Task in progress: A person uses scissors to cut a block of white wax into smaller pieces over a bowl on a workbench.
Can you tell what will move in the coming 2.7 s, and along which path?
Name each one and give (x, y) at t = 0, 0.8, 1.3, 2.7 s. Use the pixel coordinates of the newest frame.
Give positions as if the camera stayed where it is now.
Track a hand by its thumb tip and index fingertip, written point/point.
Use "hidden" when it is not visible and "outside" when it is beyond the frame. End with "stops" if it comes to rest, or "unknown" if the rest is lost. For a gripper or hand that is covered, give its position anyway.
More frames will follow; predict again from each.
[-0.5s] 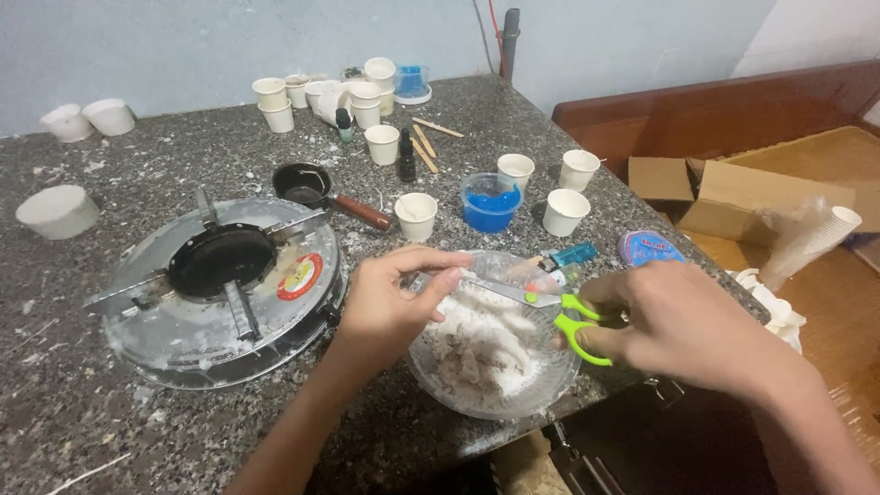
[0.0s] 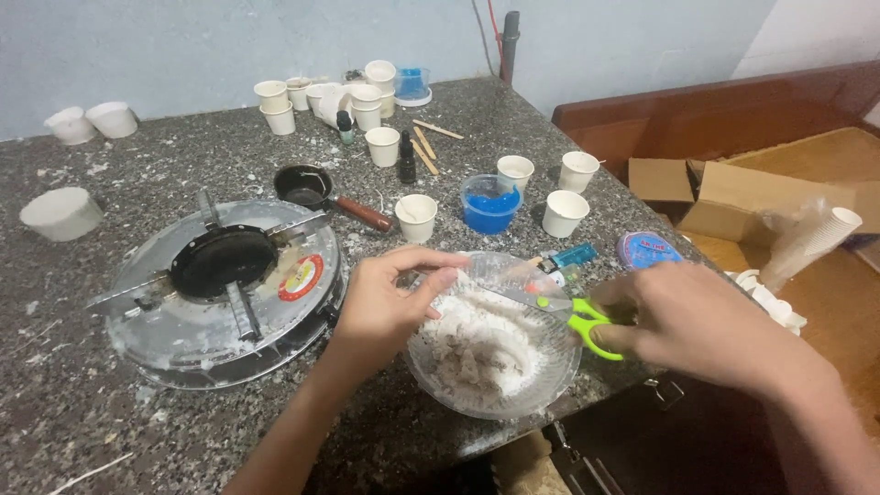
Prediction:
right hand: (601, 337)/(633, 338) (572, 339)/(626, 342) (590, 329)/(624, 332) (570, 340)/(626, 337)

